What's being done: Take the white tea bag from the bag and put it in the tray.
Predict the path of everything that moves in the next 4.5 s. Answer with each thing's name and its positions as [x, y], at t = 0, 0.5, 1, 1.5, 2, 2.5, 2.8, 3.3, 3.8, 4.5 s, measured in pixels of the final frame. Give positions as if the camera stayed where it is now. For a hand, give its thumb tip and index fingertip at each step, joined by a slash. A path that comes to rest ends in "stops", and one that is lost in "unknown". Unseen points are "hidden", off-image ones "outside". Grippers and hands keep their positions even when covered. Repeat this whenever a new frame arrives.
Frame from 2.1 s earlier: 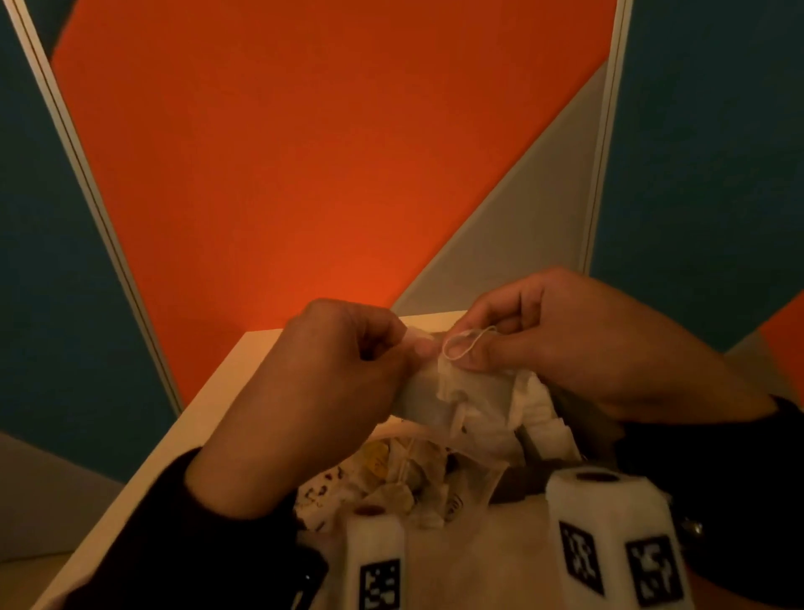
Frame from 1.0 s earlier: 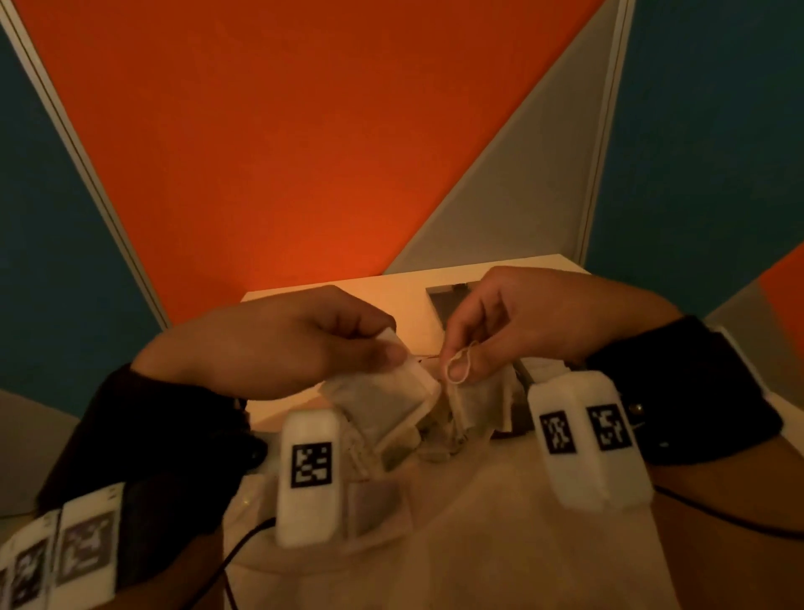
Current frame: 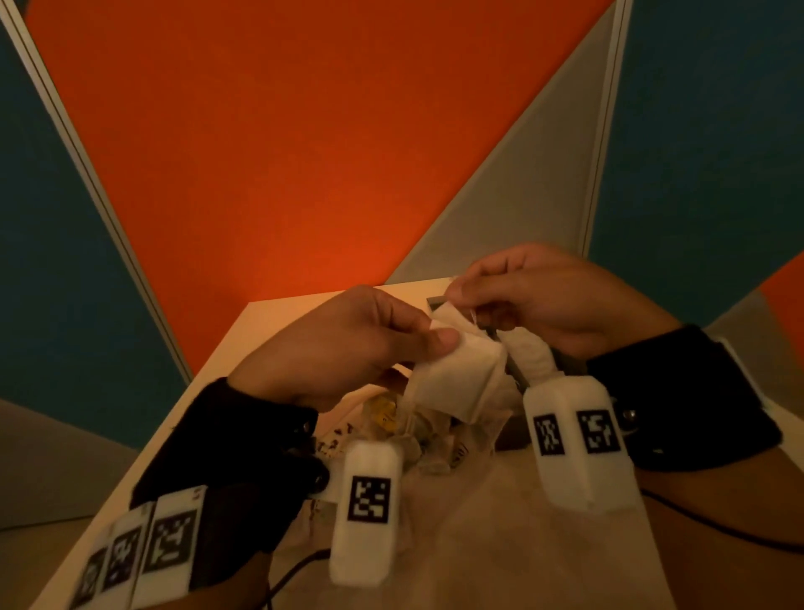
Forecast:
white tea bag: [457, 375] [458, 367] [430, 382] [392, 367] [377, 358] [408, 351] [403, 318] [421, 359] [432, 364] [518, 284]
left hand: [461, 341]/[457, 371] [454, 334]/[459, 367] [442, 347]/[429, 379] [400, 320]/[399, 351] [390, 316]/[380, 355] [410, 280]/[423, 317] [404, 248]/[429, 302] [433, 316]/[398, 358] [448, 322]/[407, 364] [434, 284]/[435, 313]
right hand: [448, 300]/[445, 312] [509, 293]/[506, 301] [500, 309]/[496, 316] [453, 461]/[435, 452] [419, 495]/[416, 489] [410, 337]/[424, 335] [414, 304]/[419, 307] [481, 297]/[468, 302] [489, 278]/[472, 296] [532, 269]/[535, 267]

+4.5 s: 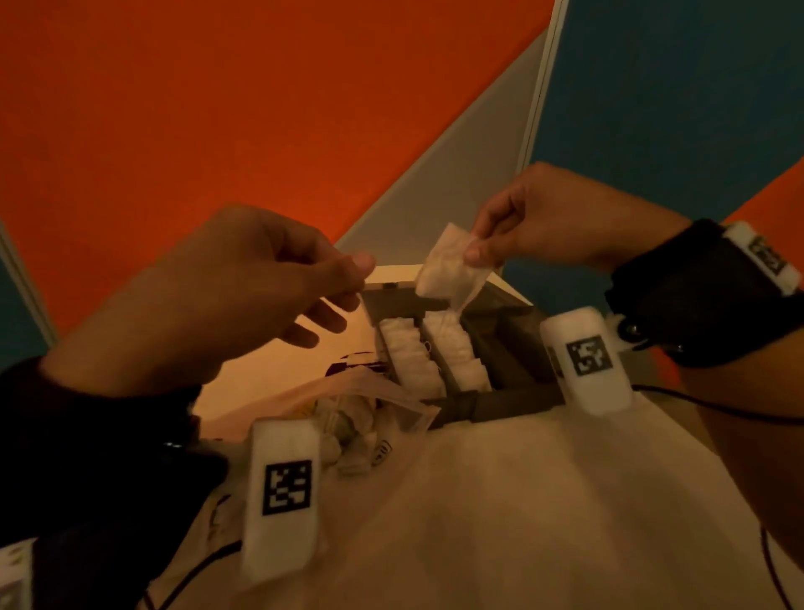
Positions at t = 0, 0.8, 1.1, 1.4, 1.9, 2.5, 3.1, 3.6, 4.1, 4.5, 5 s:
white tea bag: [451, 272] [480, 373] [476, 377] [473, 377] hidden hidden hidden hidden hidden hidden hidden
white tea bag: hidden hidden hidden hidden hidden hidden [283, 442] [287, 443] [314, 464] [312, 449] [319, 392]
clear plastic bag: [342, 434] [342, 434] [342, 434] [342, 434] [331, 486] [297, 454] [333, 444] [337, 431] stops
left hand: [377, 261]/[373, 291] [354, 250]/[351, 286] [340, 236]/[343, 277] [352, 236]/[350, 284] [377, 403]/[388, 435] [295, 545]/[255, 483] [287, 431]/[299, 416] [259, 445]/[274, 439] [287, 444]/[226, 414] [303, 446]/[288, 445] [281, 454]/[291, 454]
right hand: [464, 259]/[466, 258] [484, 374]/[485, 372] [477, 376]/[479, 377] [455, 339]/[451, 327] [367, 390]/[378, 387] [371, 386]/[379, 396] [312, 371]/[329, 360] [289, 423]/[318, 427] [311, 429]/[311, 427] [319, 412]/[312, 417] [327, 373]/[314, 370]

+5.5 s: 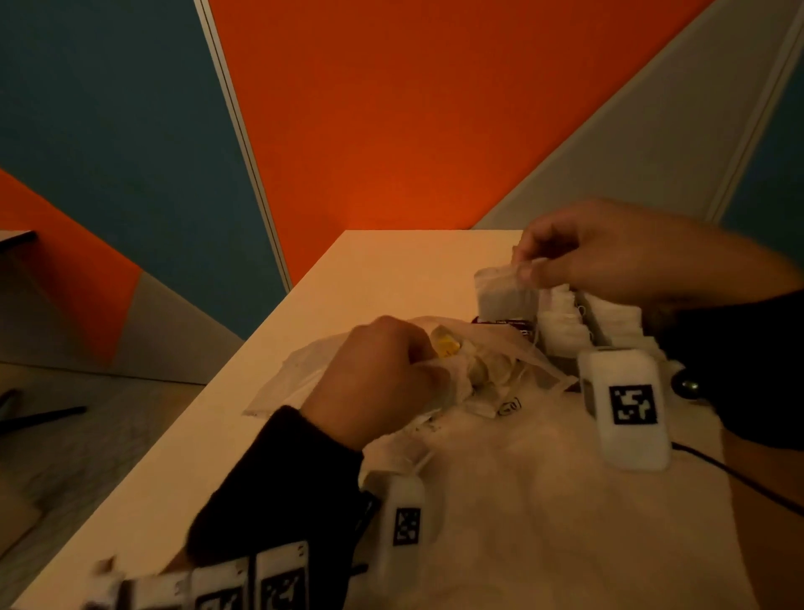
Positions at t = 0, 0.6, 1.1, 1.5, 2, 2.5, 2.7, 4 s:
white tea bag: [505, 296] [555, 294] [579, 301] [571, 267] [574, 239] [536, 227] [530, 238] [600, 277]
white tea bag: [446, 381] [539, 251] [553, 257] [563, 212] hidden hidden hidden [553, 264]
left hand: [439, 364]/[431, 377] [564, 215]/[566, 230] [452, 267]/[438, 245] [569, 212]/[570, 258] [568, 191]/[589, 239] [525, 210]/[531, 227] [517, 223]/[523, 237] [561, 225]/[590, 246]
right hand: [512, 273]/[505, 279] [568, 270]/[562, 267] [595, 276]/[575, 278] [590, 252]/[578, 252] [583, 220]/[579, 226] [588, 235]/[584, 243] [638, 228]/[624, 236] [610, 148]/[594, 162]

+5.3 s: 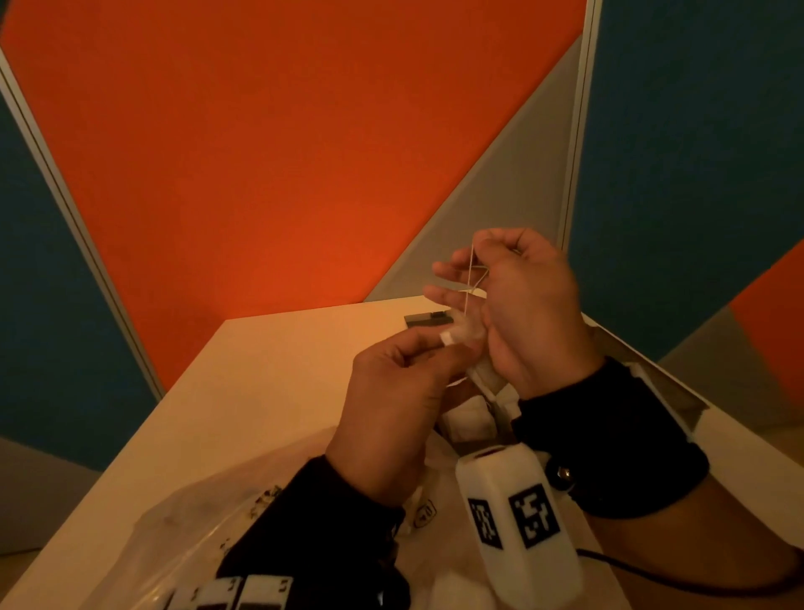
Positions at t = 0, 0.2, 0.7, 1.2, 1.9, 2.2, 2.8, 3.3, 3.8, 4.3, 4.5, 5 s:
white tea bag: [475, 358] [458, 349] [431, 335] [433, 334] [428, 303] [422, 300] [417, 306] [489, 317] [520, 369] [481, 379] [479, 407] [462, 422]
left hand: [478, 346]/[487, 340] [452, 337]/[457, 342] [422, 326]/[420, 326] [411, 304]/[426, 304] [383, 292]/[411, 284] [379, 291]/[409, 282] [414, 306]/[424, 306] [437, 331]/[420, 309] [376, 280]/[364, 263] [324, 252]/[316, 238] [319, 248]/[310, 234] [281, 238]/[279, 228]
right hand: [482, 239]/[469, 235] [479, 230]/[469, 238] [450, 273]/[451, 278] [422, 305]/[430, 296] [429, 282]/[430, 284] [417, 277]/[421, 281] [421, 292]/[423, 251] [485, 299]/[487, 298] [515, 351]/[519, 353] [471, 360]/[472, 364] [468, 388]/[472, 394] [469, 433]/[476, 435]

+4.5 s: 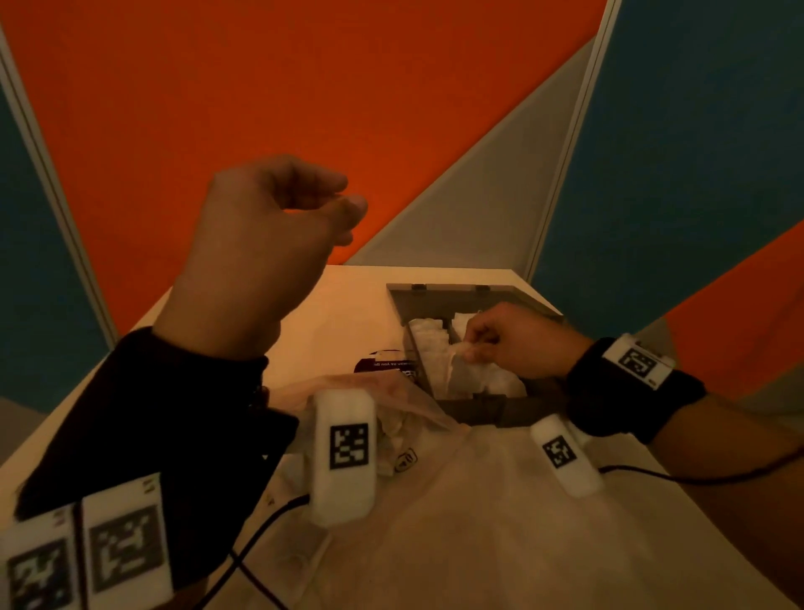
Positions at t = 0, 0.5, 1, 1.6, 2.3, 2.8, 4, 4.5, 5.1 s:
white tea bag: [466, 371] [445, 384] hidden hidden hidden hidden hidden hidden hidden
white tea bag: hidden hidden hidden hidden [377, 441] [427, 383] [464, 404] [482, 399] [484, 392]
white tea bag: hidden hidden hidden hidden hidden [373, 367] [421, 460] [413, 491] [403, 481]
left hand: [366, 191]/[359, 176] [334, 173]/[329, 163] [343, 169]/[344, 196] [280, 528]/[291, 493] [297, 459]/[290, 467] [396, 365]/[396, 364] [413, 490]/[415, 462] [416, 502]/[441, 492] [405, 489]/[420, 494]
right hand: [457, 353]/[461, 359] [450, 394]/[456, 397] [415, 375]/[404, 375] [310, 600]/[271, 545] [386, 422]/[380, 429] [453, 378]/[415, 360] [485, 387]/[449, 370] [484, 383]/[458, 370] [489, 380]/[483, 376]

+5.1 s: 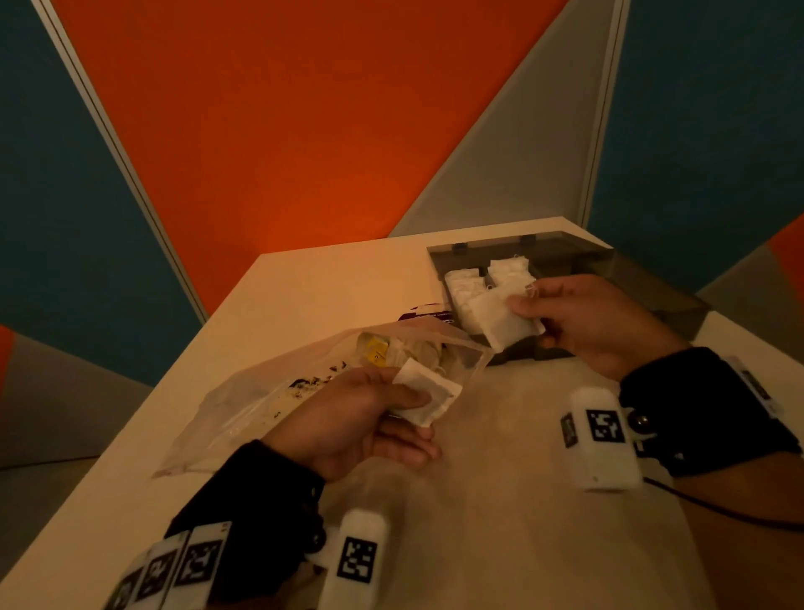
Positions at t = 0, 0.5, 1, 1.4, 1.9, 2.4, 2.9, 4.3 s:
white tea bag: [505, 316] [439, 393] [454, 422] [461, 424] [456, 396] [453, 398] [471, 417] [529, 251]
white tea bag: [426, 392] [407, 393] [429, 379] [433, 379] [422, 369] hidden hidden hidden
left hand: [429, 399]/[442, 402] [422, 352]/[448, 374] [444, 420]/[459, 408] [449, 422]/[466, 411] [432, 376]/[460, 386] [444, 397]/[470, 389] [460, 419]/[488, 419] [434, 387]/[450, 385]
right hand: [508, 303]/[502, 301] [441, 379]/[441, 378] [504, 312]/[497, 314] [548, 317]/[548, 324] [470, 385]/[477, 391] [448, 379]/[456, 373] [489, 355]/[482, 358] [533, 246]/[540, 246]

